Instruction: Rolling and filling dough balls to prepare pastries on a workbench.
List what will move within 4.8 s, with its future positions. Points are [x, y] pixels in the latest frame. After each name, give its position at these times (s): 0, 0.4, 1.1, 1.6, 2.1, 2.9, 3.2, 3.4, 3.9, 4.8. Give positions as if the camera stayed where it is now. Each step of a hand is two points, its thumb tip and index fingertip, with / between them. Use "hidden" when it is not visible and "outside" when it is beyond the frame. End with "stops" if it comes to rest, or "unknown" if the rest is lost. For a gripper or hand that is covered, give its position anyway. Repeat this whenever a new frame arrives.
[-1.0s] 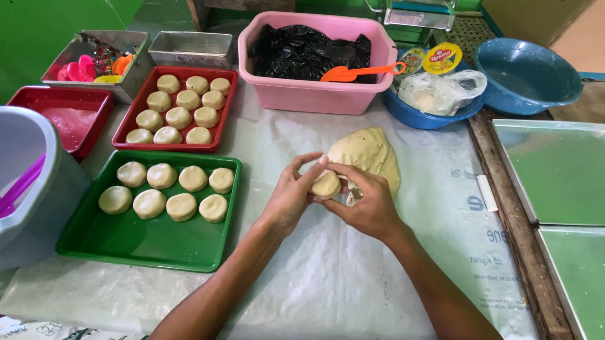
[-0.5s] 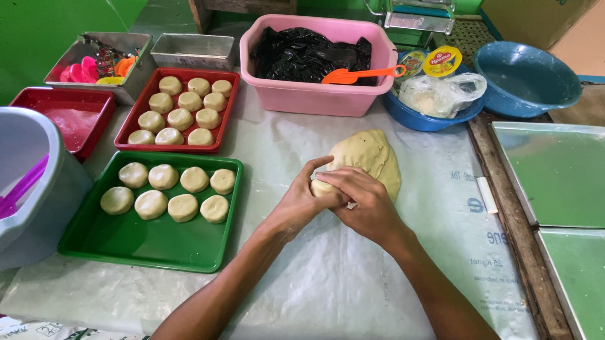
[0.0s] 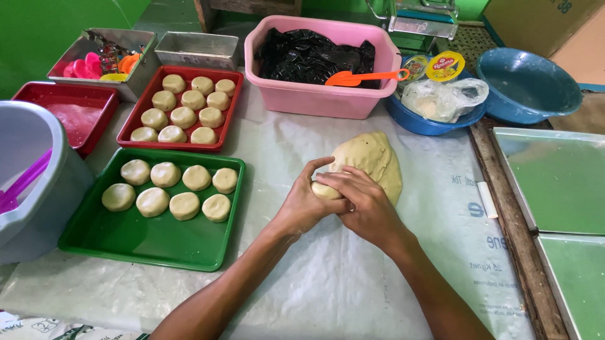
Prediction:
small round dough ball: [325, 189] [321, 188] [323, 191] [323, 187] [314, 174] [331, 173] [330, 174] [332, 176] [334, 189] [335, 186]
left hand: [350, 205]/[332, 158] [348, 205]/[329, 162] [349, 208]/[332, 168] [349, 200]/[329, 160] [320, 165]/[314, 147] [334, 162]/[344, 173] [333, 161]/[341, 180] [337, 164]/[343, 182] [358, 196]/[351, 200] [345, 193]/[336, 167]
right hand: [329, 195]/[316, 176] [319, 200]/[313, 181] [320, 198]/[314, 183] [325, 194]/[319, 178] [324, 194]/[335, 153] [329, 200]/[333, 150] [328, 196]/[332, 153] [329, 194]/[337, 154] [338, 196]/[326, 173] [327, 200]/[326, 169]

